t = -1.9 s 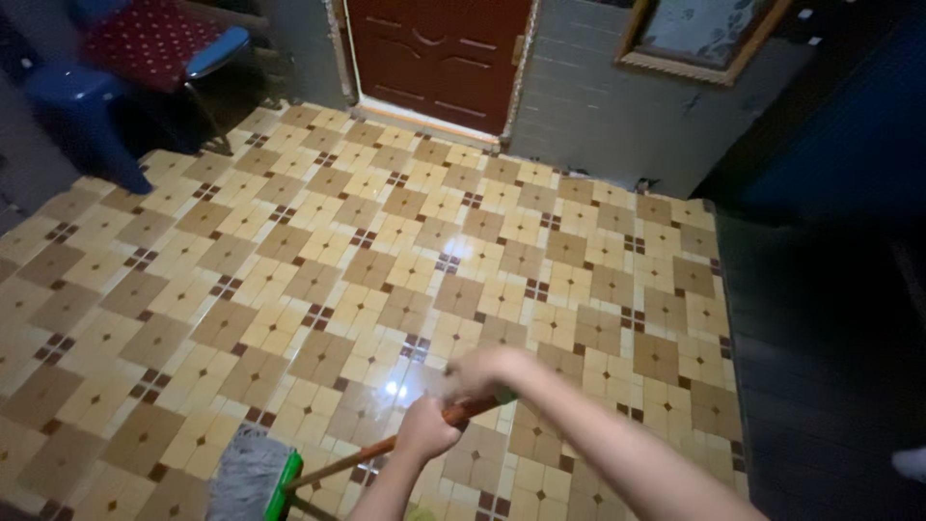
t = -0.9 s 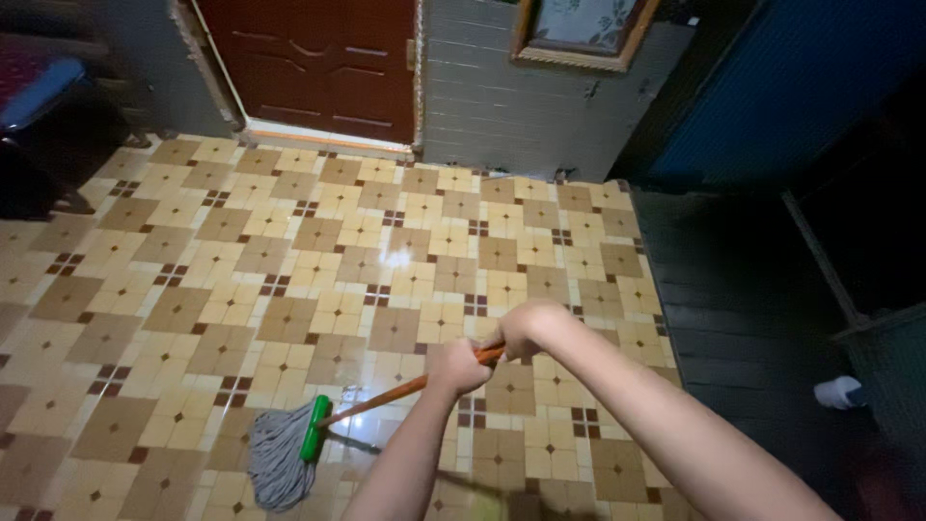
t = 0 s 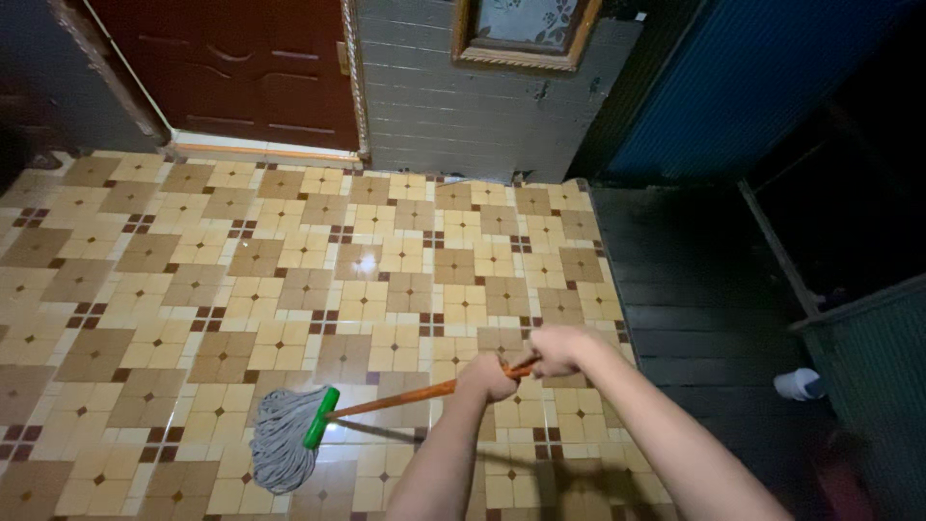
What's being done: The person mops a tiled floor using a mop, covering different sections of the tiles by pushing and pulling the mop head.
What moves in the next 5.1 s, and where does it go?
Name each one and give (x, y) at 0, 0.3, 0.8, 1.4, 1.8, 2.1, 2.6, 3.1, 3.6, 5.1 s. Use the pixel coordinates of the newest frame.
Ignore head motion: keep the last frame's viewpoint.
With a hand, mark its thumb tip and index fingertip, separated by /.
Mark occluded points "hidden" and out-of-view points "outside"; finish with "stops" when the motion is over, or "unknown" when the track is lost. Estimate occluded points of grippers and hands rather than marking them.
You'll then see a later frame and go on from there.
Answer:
string mop with orange handle and green clamp: (326, 417) (300, 403) (229, 378) (247, 383) (343, 376) (426, 361) (422, 360) (379, 349) (299, 337) (446, 366)
left hand: (514, 379)/(503, 375) (501, 390)/(495, 386) (399, 370)/(397, 370) (401, 331)/(398, 332) (504, 320)/(500, 318) (574, 309)/(567, 305) (594, 343)/(588, 338) (536, 354)/(531, 345) (436, 372)/(431, 370) (617, 324)/(589, 313)
right hand: (537, 376)/(529, 367) (527, 381)/(513, 376) (425, 368)/(427, 365) (421, 321)/(404, 315) (537, 305)/(516, 299) (609, 290)/(585, 286) (627, 335)/(601, 328) (565, 345)/(544, 338) (450, 370)/(434, 365) (646, 349)/(624, 342)

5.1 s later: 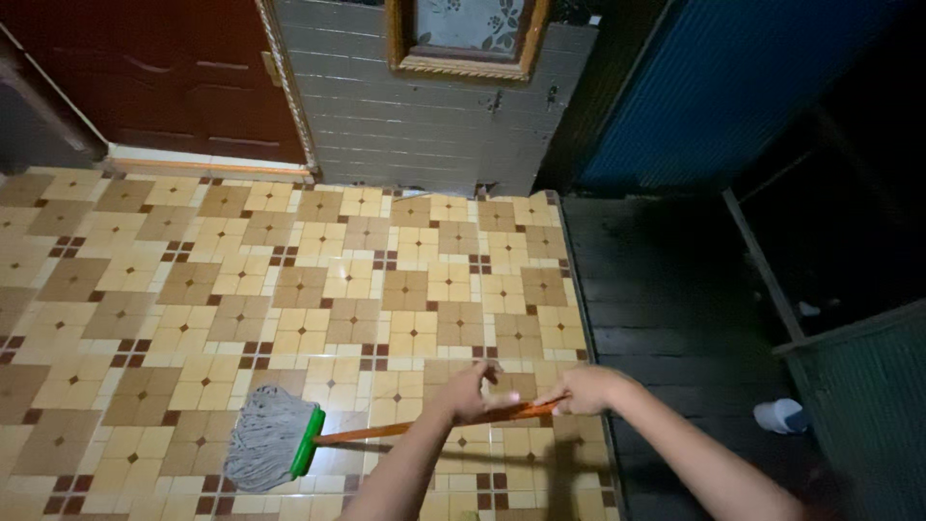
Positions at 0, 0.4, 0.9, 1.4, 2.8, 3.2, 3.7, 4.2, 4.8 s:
string mop with orange handle and green clamp: (311, 440) (297, 438) (221, 411) (175, 401) (393, 365) (396, 365) (360, 356) (271, 354) (251, 358)
left hand: (519, 389)/(497, 368) (507, 447)/(503, 419) (394, 429)/(391, 416) (335, 410)/(333, 405) (534, 330)/(533, 325) (529, 349)/(525, 340) (475, 339)/(472, 327) (385, 362)/(384, 347) (396, 363)/(398, 357)
right hand: (554, 418)/(532, 406) (545, 438)/(524, 428) (424, 435)/(409, 425) (362, 409)/(349, 403) (574, 320)/(556, 318) (575, 335)/(557, 329) (518, 321)/(512, 316) (420, 349)/(409, 349) (428, 355)/(418, 348)

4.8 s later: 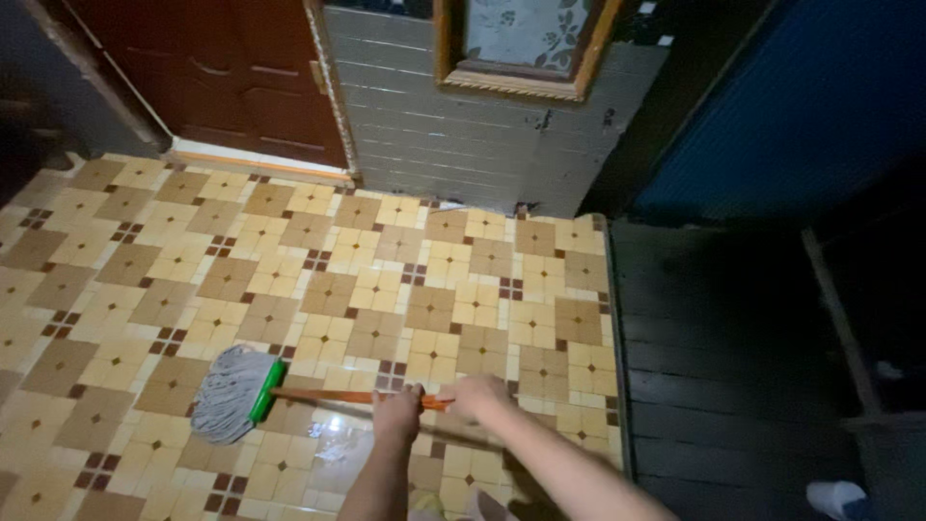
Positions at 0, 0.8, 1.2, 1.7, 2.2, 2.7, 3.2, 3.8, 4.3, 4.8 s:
string mop with orange handle and green clamp: (269, 391) (434, 404) (434, 409) (383, 393) (318, 380) (326, 383) (401, 395) (479, 402) (459, 399) (404, 391)
left hand: (416, 407)/(419, 399) (595, 374)/(594, 362) (587, 384)/(587, 378) (526, 391)/(531, 376) (436, 391)/(443, 384) (468, 395)/(470, 386) (558, 392)/(561, 388) (643, 378)/(641, 374) (624, 396)/(621, 391) (523, 402)/(525, 392)
right hand: (448, 411)/(439, 400) (657, 369)/(635, 359) (656, 377)/(632, 368) (584, 369)/(560, 363) (480, 388)/(460, 381) (520, 400)/(496, 382) (623, 402)/(593, 383) (718, 381)/(679, 364) (694, 398)/(670, 389) (588, 406)/(556, 397)

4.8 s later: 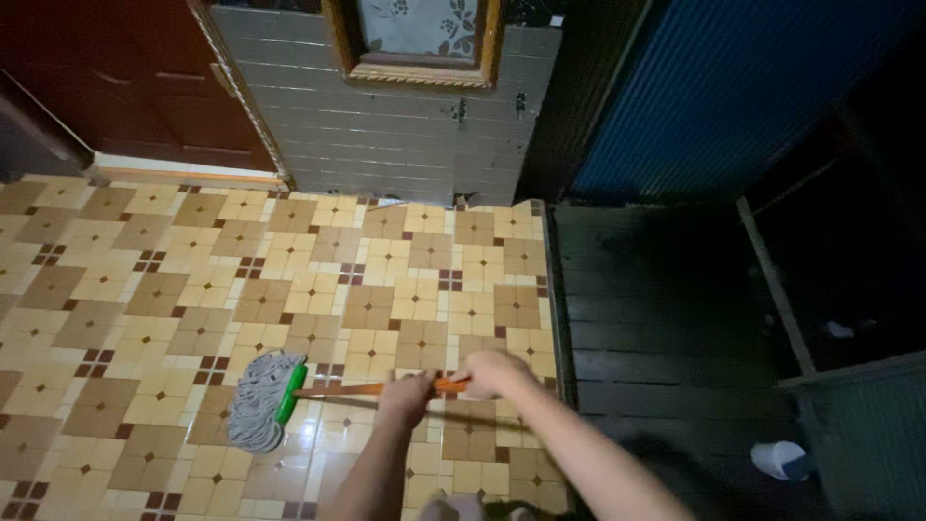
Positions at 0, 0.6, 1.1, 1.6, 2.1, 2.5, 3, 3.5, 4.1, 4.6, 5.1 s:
string mop with orange handle and green clamp: (292, 392) (259, 390) (302, 405) (400, 421) (387, 425) (334, 405) (322, 405) (390, 417) (438, 426) (405, 422) (327, 423)
left hand: (430, 392)/(433, 382) (397, 389)/(402, 384) (485, 384)/(479, 374) (588, 391)/(584, 377) (570, 392)/(566, 389) (484, 411)/(482, 403) (472, 421)/(467, 407) (568, 388)/(557, 374) (616, 398)/(611, 383) (578, 396)/(574, 390) (480, 429)/(477, 420)
right hand: (478, 392)/(449, 385) (430, 393)/(427, 388) (520, 383)/(502, 374) (648, 390)/(625, 380) (631, 403)/(609, 393) (526, 424)/(514, 412) (498, 419)/(490, 412) (614, 381)/(590, 371) (677, 398)/(651, 389) (646, 410)/(621, 401) (521, 443)/(504, 433)

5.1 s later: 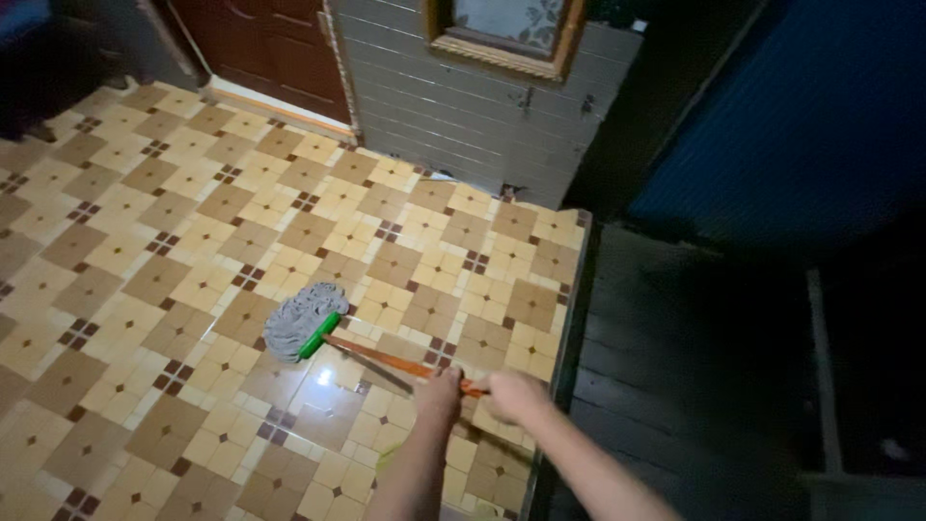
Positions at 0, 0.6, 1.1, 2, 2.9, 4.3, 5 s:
string mop with orange handle and green clamp: (321, 336) (309, 344) (380, 357) (434, 374) (361, 322) (517, 403) (486, 381)
left hand: (456, 390)/(456, 381) (447, 403)/(443, 380) (551, 386)/(542, 360) (620, 412)/(618, 384) (486, 386)/(480, 373) (715, 468)/(698, 445) (650, 447)/(655, 428)
right hand: (485, 403)/(472, 392) (478, 394)/(459, 384) (608, 399)/(564, 372) (686, 430)/(654, 408) (514, 394)/(509, 381) (797, 485)/(774, 469) (743, 471)/(724, 457)

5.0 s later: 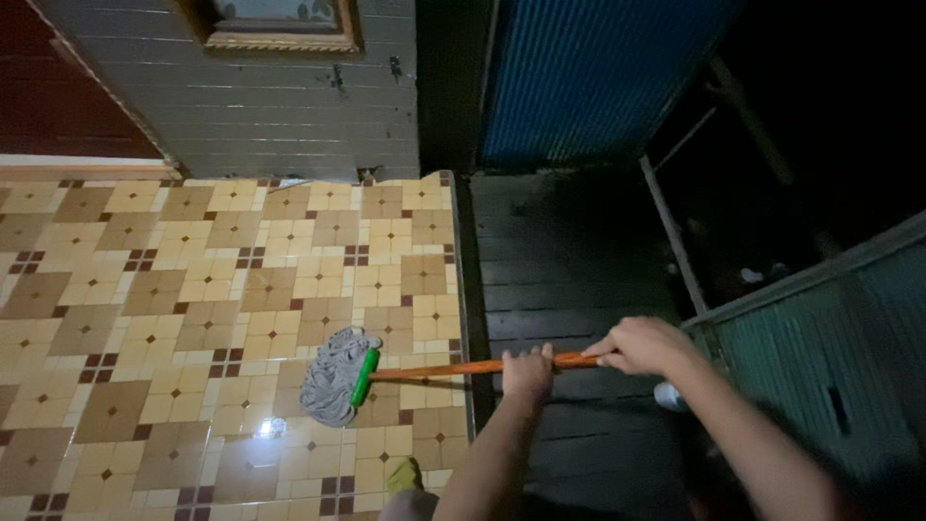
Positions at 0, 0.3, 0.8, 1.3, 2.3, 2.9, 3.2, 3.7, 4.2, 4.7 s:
string mop with orange handle and green clamp: (368, 376) (319, 365) (289, 356) (381, 365) (349, 357) (314, 350) (349, 362) (443, 365) (468, 372) (426, 381)
left hand: (542, 371)/(544, 351) (479, 357)/(477, 354) (458, 376)/(450, 348) (570, 387)/(565, 367) (503, 368)/(500, 348) (474, 391)/(463, 373) (543, 401)/(530, 398) (652, 450)/(624, 440) (682, 440)/(654, 425) (638, 407)/(626, 407)
right hand: (607, 362)/(593, 356) (528, 360)/(515, 356) (484, 368)/(469, 357) (634, 383)/(618, 375) (581, 408)/(566, 400) (508, 397)/(491, 387) (585, 415)/(567, 404) (694, 466)/(698, 480) (725, 451)/(711, 441) (696, 419)/(686, 405)

